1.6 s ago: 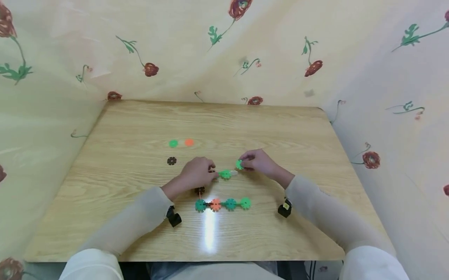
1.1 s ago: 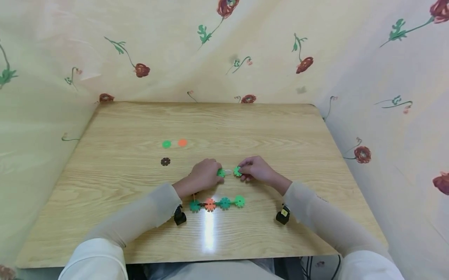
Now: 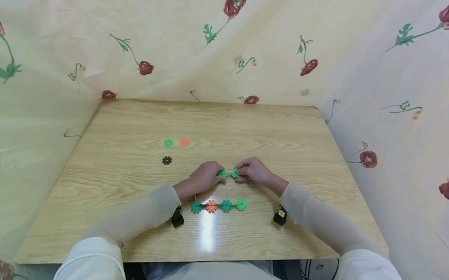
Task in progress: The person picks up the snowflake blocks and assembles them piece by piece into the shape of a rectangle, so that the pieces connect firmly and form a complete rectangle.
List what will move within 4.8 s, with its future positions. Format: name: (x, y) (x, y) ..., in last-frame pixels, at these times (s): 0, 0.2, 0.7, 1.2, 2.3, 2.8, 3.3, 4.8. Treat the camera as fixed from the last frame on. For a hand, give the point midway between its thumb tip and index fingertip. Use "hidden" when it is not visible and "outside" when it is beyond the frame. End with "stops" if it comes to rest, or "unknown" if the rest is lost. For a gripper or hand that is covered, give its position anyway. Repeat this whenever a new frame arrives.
snowflake block frame assembly: (213, 194) (213, 193) (211, 177) (213, 180) stops
light green snowflake block: (234, 173) (229, 166) (197, 154) (199, 158) (196, 159) (197, 160) (196, 161) (194, 163)
orange snowflake block: (184, 142) (184, 142) (184, 142) (184, 142) (195, 145) (203, 156) (201, 158) (199, 159)
left hand: (232, 178) (225, 174) (207, 170) (204, 156) (203, 159) (202, 158) (201, 158) (199, 156)
right hand: (242, 171) (244, 171) (254, 166) (211, 141) (204, 145) (212, 155) (209, 158) (177, 143)

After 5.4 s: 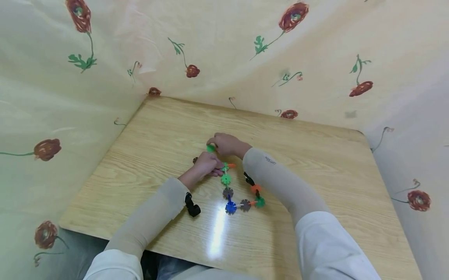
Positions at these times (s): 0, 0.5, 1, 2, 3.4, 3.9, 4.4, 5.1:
light green snowflake block: (211, 148) (216, 151) (240, 159) (239, 162) (239, 162) hidden hidden (238, 161)
dark brown snowflake block: (195, 160) (195, 160) (195, 160) (195, 160) (195, 160) hidden hidden (244, 155)
right hand: (219, 146) (225, 149) (247, 159) (247, 162) (220, 149) (204, 159) unknown

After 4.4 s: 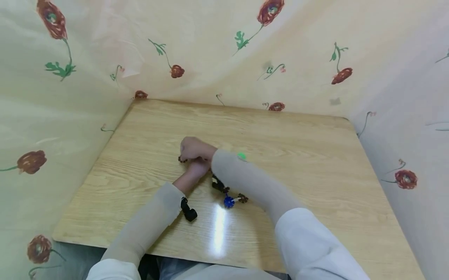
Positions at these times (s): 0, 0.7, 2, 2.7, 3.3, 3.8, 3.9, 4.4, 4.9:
snowflake block frame assembly: (235, 188) (238, 181) (236, 181) (236, 179) (236, 178) (235, 178) (234, 178) (233, 179) (237, 178)

